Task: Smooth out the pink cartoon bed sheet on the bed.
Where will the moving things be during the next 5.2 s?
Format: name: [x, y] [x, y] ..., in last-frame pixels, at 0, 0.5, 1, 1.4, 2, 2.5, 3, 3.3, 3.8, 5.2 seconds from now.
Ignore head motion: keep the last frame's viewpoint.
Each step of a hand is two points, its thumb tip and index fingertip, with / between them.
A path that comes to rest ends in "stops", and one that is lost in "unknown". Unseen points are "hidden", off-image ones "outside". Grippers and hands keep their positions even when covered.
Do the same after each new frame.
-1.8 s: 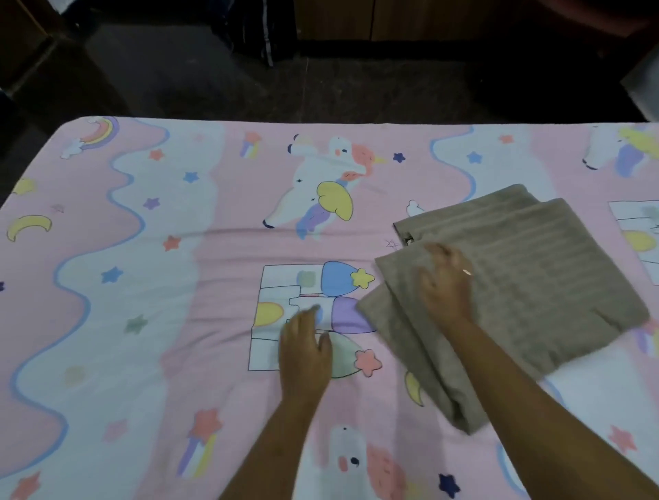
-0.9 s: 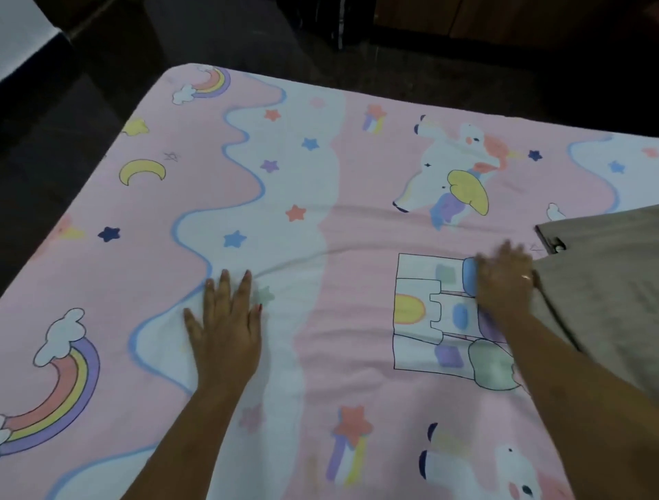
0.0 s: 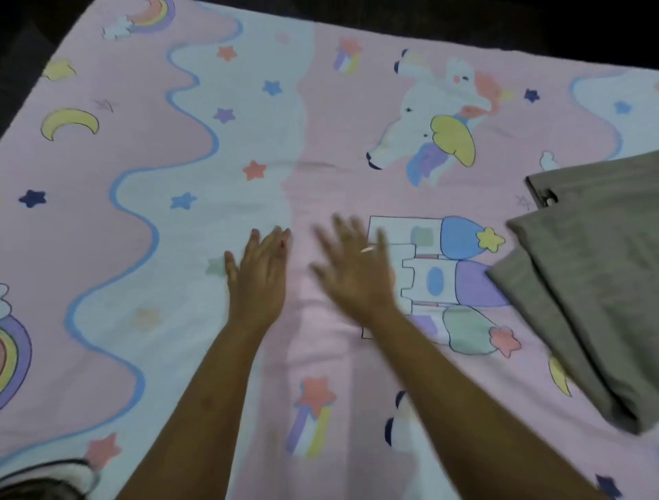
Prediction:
pink cartoon bed sheet: [422, 278] [424, 286] [427, 311] [436, 328] [440, 377] [435, 421] [428, 424] [425, 416] [394, 490] [199, 471]
left hand: [277, 241]/[282, 227] [303, 314]/[320, 289] [293, 462]/[306, 396] outside outside outside outside outside outside outside
right hand: [314, 264]/[320, 234] [468, 306]/[480, 285] [419, 433]/[434, 378] outside outside outside outside outside outside outside

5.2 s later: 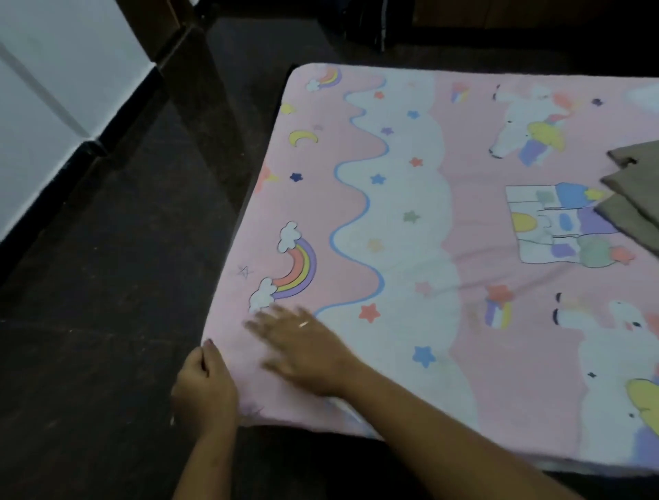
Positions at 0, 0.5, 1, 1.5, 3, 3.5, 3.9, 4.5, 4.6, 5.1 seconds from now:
pink cartoon bed sheet: [515, 237] [574, 204] [566, 208] [538, 196] [465, 169] [437, 136] [409, 153] [394, 151] [397, 144] [496, 155]
left hand: [205, 343]/[221, 364] [443, 242]/[429, 235] [456, 222]/[446, 206] [312, 198]/[313, 180] [322, 136]/[309, 122] [284, 137]/[269, 126] [255, 143]/[245, 141] [232, 172]/[234, 178] [238, 169]/[239, 176] [329, 173]/[331, 167]
right hand: [264, 356]/[251, 315] [481, 255]/[500, 249] [584, 228]/[593, 227] [322, 211]/[324, 192] [390, 126]/[407, 117] [383, 115]/[398, 114] [254, 159]/[252, 148] [241, 180]/[241, 164] [280, 169]/[287, 158] [337, 192]/[342, 183]

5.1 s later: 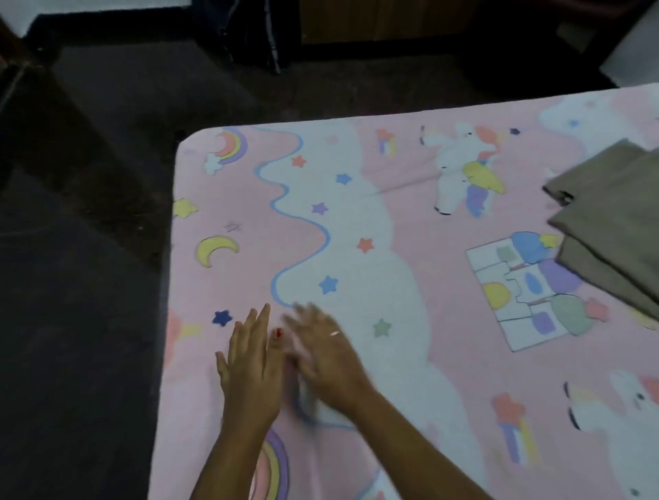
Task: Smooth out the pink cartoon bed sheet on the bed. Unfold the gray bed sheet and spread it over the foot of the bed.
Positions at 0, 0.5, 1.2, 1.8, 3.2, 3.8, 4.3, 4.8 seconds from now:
gray bed sheet: [613, 222] [613, 222] outside outside hidden hidden hidden hidden
pink cartoon bed sheet: [494, 294] [538, 277] [584, 277] stops
left hand: [272, 334]/[268, 305] [416, 310]/[401, 284] [516, 307]/[485, 295] [495, 315]/[482, 283] unknown
right hand: [286, 341]/[287, 314] [368, 342]/[374, 306] outside outside unknown

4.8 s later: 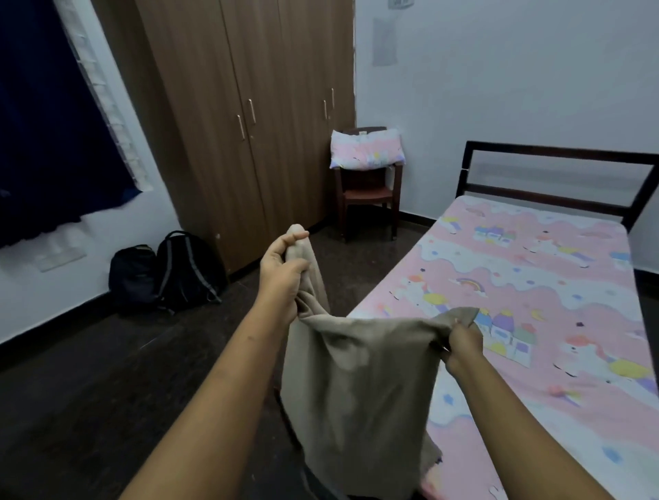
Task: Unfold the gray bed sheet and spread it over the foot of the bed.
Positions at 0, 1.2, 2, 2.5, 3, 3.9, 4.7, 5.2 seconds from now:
gray bed sheet: [360, 387] [318, 250] [325, 250] [329, 250] [317, 222] [324, 191] [333, 186] [320, 169]
left hand: [304, 267]/[309, 235] [340, 185]/[355, 147] unknown
right hand: [453, 322]/[453, 315] [328, 248]/[366, 229] unknown

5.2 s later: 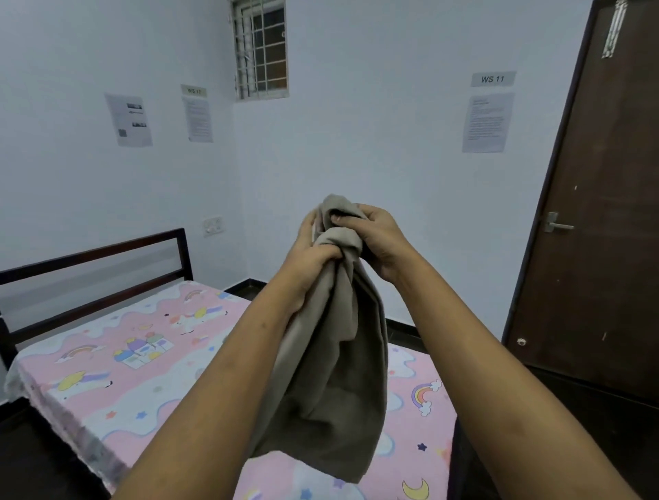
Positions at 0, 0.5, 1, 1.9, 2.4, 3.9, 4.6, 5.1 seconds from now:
gray bed sheet: [327, 345] [343, 373] [342, 345] [364, 393] [352, 393] [372, 357] [328, 369] [356, 341]
left hand: [338, 251]/[339, 220] [302, 254]/[308, 240] [313, 237]/[318, 228] [305, 264]/[319, 258] [367, 291]/[357, 292] [394, 286]/[374, 270] [339, 266]/[352, 266] [296, 336]/[301, 347]
right hand: [333, 218]/[332, 218] [341, 303]/[339, 295] [399, 374]/[398, 380] [343, 337]/[342, 326] [361, 280]/[357, 292] [371, 229]/[366, 231] [343, 291]/[327, 247] [407, 223]/[394, 221]

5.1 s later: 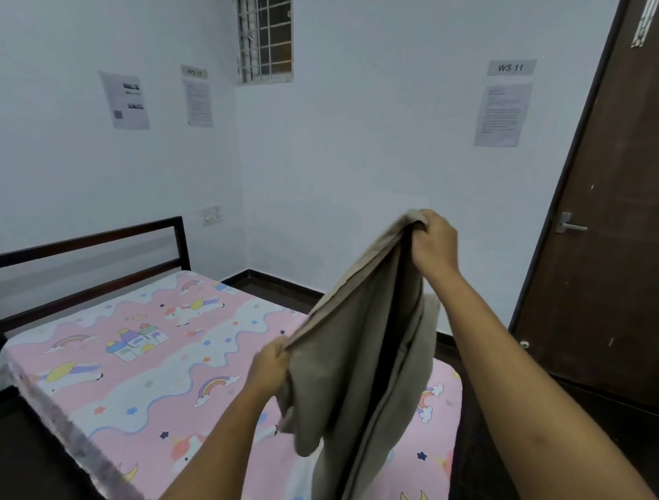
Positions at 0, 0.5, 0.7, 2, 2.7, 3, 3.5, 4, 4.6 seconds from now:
gray bed sheet: [360, 356] [357, 353] [356, 357] [345, 354] [386, 362] [383, 387] [354, 400] [338, 413] [389, 185]
left hand: [293, 346]/[298, 358] [277, 229]/[272, 230] [259, 288]/[255, 285] [257, 199]/[257, 198] [344, 292]/[334, 279] [336, 293]/[335, 293] [316, 357]/[326, 332] [317, 359]/[315, 363] [373, 94]/[376, 65]
right hand: [423, 225]/[408, 221] [468, 237]/[457, 248] [482, 241]/[466, 239] [364, 395]/[365, 358] [445, 253]/[424, 253] [406, 320]/[400, 307] [416, 361]/[409, 366] [373, 421]/[391, 421] [436, 62]/[434, 42]

